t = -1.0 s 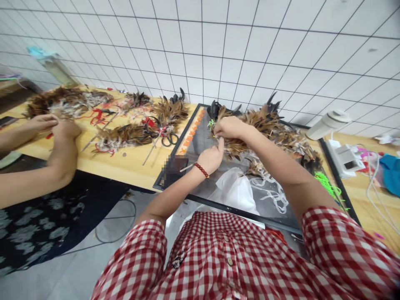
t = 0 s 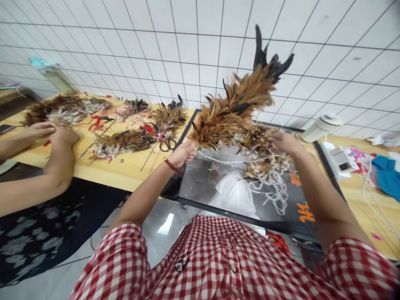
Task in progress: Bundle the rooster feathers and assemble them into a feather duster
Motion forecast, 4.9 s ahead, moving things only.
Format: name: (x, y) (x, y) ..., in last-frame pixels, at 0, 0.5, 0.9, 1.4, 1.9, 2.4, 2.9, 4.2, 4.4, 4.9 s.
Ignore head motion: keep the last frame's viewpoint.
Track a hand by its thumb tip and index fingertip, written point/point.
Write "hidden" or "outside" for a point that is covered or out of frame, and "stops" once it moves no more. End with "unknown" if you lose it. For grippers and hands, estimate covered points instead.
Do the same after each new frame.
brown and black feather duster: (236, 102) (222, 99) (192, 105) (192, 104) (205, 105) (203, 102) (232, 105) (245, 142) (255, 91) (221, 93)
long white string: (271, 185) (273, 180) (274, 187) (274, 187) (274, 187) (273, 175) (271, 197) (273, 184) (274, 181) (277, 177)
left hand: (200, 145)/(192, 150) (209, 139)/(206, 147) (196, 142)/(200, 146) (197, 142)/(202, 146) (204, 139)/(208, 149) (207, 144)/(203, 148) (220, 152)/(220, 152) (182, 155)/(183, 157) (197, 148)/(195, 155) (207, 138)/(210, 145)
right hand: (262, 141)/(264, 144) (220, 147)/(222, 153) (236, 138)/(232, 137) (234, 127)/(235, 131) (204, 139)/(214, 144) (212, 153)/(213, 156) (215, 143)/(214, 145) (290, 161)/(299, 160) (273, 148)/(273, 147) (221, 145)/(224, 154)

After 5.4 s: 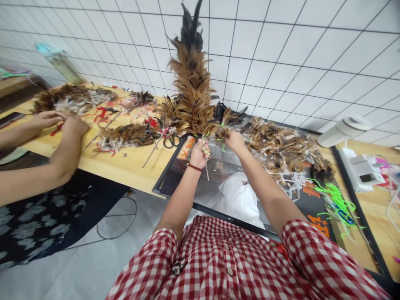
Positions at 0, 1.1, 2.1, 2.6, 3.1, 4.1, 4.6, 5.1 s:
brown and black feather duster: (193, 79) (211, 84) (216, 106) (214, 106) (217, 105) (245, 94) (246, 97) (264, 127)
long white string: (292, 183) (292, 183) (292, 183) (292, 183) (292, 183) (292, 183) (283, 196) (279, 195)
small brown feather bunch with green tie: (219, 133) (236, 133) (173, 134) (166, 140) (166, 137) hidden hidden hidden
left hand: (201, 136)/(206, 143) (212, 138)/(217, 144) (219, 142)/(223, 149) (219, 145)/(222, 149) (220, 143)/(223, 149) (229, 144)/(230, 152) (224, 143)/(218, 145) (221, 150)/(222, 144)
right hand: (224, 138)/(225, 139) (236, 138)/(239, 139) (164, 140)/(167, 138) (156, 149)/(159, 145) (160, 147)/(164, 143) (236, 136)/(238, 136) (234, 141)/(236, 146) (221, 134)/(222, 133)

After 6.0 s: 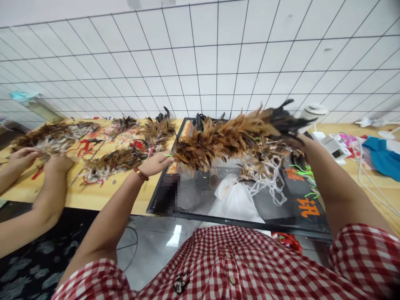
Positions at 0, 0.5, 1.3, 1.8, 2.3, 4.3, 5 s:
brown and black feather duster: (234, 137) (214, 75) (191, 95) (197, 105) (196, 99) (234, 136) (192, 79)
long white string: (273, 178) (280, 171) (258, 179) (258, 179) (258, 179) (272, 182) (277, 170)
left hand: (177, 159)/(170, 163) (206, 140)/(205, 152) (202, 140)/(205, 149) (195, 145)/(205, 153) (206, 143)/(206, 153) (178, 155)/(177, 158) (196, 137)/(196, 147)

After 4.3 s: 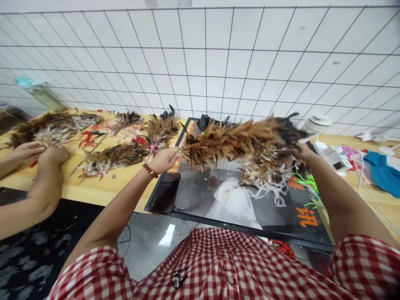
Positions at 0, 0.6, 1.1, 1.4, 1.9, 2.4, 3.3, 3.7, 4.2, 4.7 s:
brown and black feather duster: (238, 140) (202, 81) (178, 107) (164, 104) (175, 106) (173, 109) (212, 110) (216, 108) (226, 108) hidden
long white string: (272, 188) (282, 177) (270, 178) (270, 178) (270, 178) (270, 178) (270, 178) (270, 178) (270, 178) (272, 187)
black and brown feather bunch with green tie: hidden hidden (217, 127) (216, 126) (219, 118) (218, 129) hidden hidden hidden hidden
left hand: (181, 155)/(179, 157) (200, 138)/(200, 148) (194, 146)/(196, 153) (189, 148)/(191, 154) (194, 147)/(197, 153) (190, 144)/(195, 152) (205, 150)/(213, 158) (214, 152)/(213, 160) (216, 154)/(214, 162) unknown
right hand: (281, 151)/(284, 153) (213, 147)/(214, 145) (212, 144)/(214, 147) (207, 134)/(210, 134) (215, 140)/(222, 141) (230, 158)/(229, 155) (237, 164)/(232, 165) (220, 154)/(212, 155) (218, 151)/(214, 148) (224, 157)/(226, 163)

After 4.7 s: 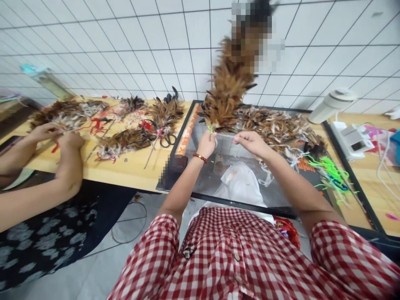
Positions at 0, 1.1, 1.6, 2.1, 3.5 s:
brown and black feather duster: hidden (244, 135) (235, 103) (222, 57) (266, 99)
right hand: (231, 138)/(232, 144) (243, 110)/(243, 111) (317, 136)/(316, 139) unknown

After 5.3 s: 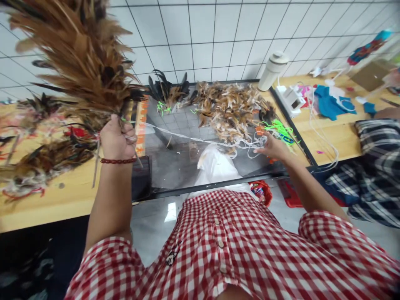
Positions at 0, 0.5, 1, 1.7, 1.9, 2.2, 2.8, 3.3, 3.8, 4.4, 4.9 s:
brown and black feather duster: (81, 50) (97, 49) (149, 82) (152, 110) stops
long white string: (251, 146) (249, 106) (179, 150) stops
small brown feather bunch with green tie: hidden hidden hidden hidden hidden (201, 109) (201, 109) (201, 109) (201, 109) (202, 108) (197, 123)
small tuft of loose brown feathers: hidden hidden hidden hidden hidden (211, 127) (207, 120) (209, 119) (225, 129) (227, 135) (218, 121)
left hand: (111, 114)/(125, 119) (121, 113)/(132, 119) (160, 131)/(160, 137) (167, 149)/(164, 147) (185, 150)/(180, 140) (210, 122)/(208, 117) (202, 120)/(202, 113) (205, 123)/(205, 117) (223, 129)/(228, 129) (225, 136)/(228, 135) (217, 122)/(219, 122)
right hand: (258, 150)/(260, 139) (250, 112)/(254, 115) (189, 174)/(174, 164) (196, 177)/(187, 164) (197, 185)/(188, 176) (216, 164)/(208, 164) (230, 123)/(225, 122) (230, 110)/(234, 114) (220, 124)/(224, 125) (201, 112)/(201, 109) (213, 108)/(210, 106)

